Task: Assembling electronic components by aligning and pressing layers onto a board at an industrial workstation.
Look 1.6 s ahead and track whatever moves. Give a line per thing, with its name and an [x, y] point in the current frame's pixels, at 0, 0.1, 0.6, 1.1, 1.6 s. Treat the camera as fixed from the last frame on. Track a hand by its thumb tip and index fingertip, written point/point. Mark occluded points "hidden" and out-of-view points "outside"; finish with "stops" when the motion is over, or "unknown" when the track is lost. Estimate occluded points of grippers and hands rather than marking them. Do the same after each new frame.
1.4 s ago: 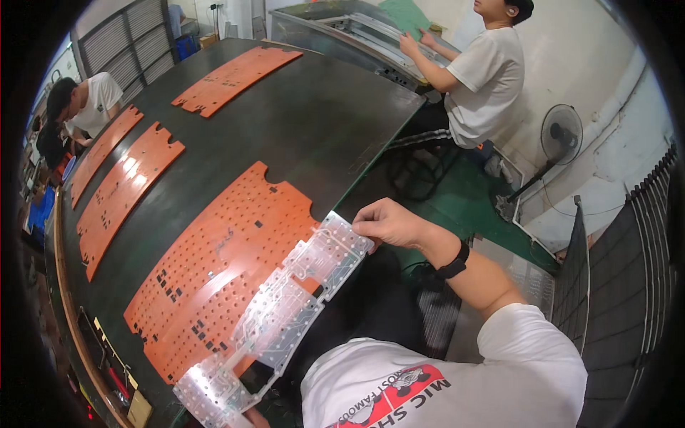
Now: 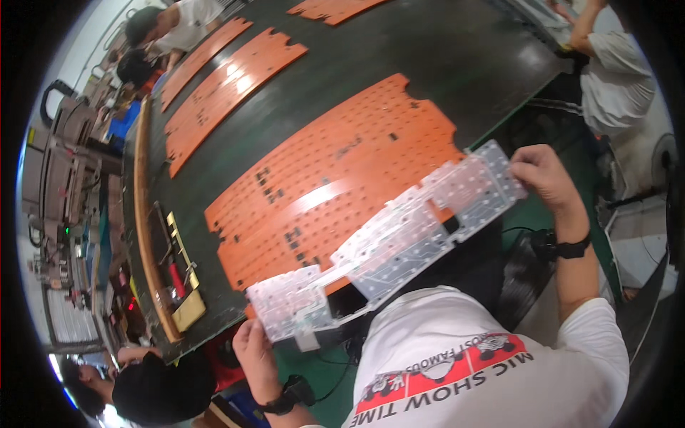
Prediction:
translucent keyboard circuit membrane: [391, 248] [385, 250] [385, 254] [461, 247] [441, 297]
left hand: [255, 321]/[266, 323] [254, 323]/[264, 324] [260, 323]/[271, 325] [279, 296]/[288, 304] [374, 164]/[365, 167]
right hand: [513, 168]/[511, 178] [513, 166]/[513, 176] [524, 160]/[523, 168] [583, 223]/[579, 229] [468, 386]/[460, 383]

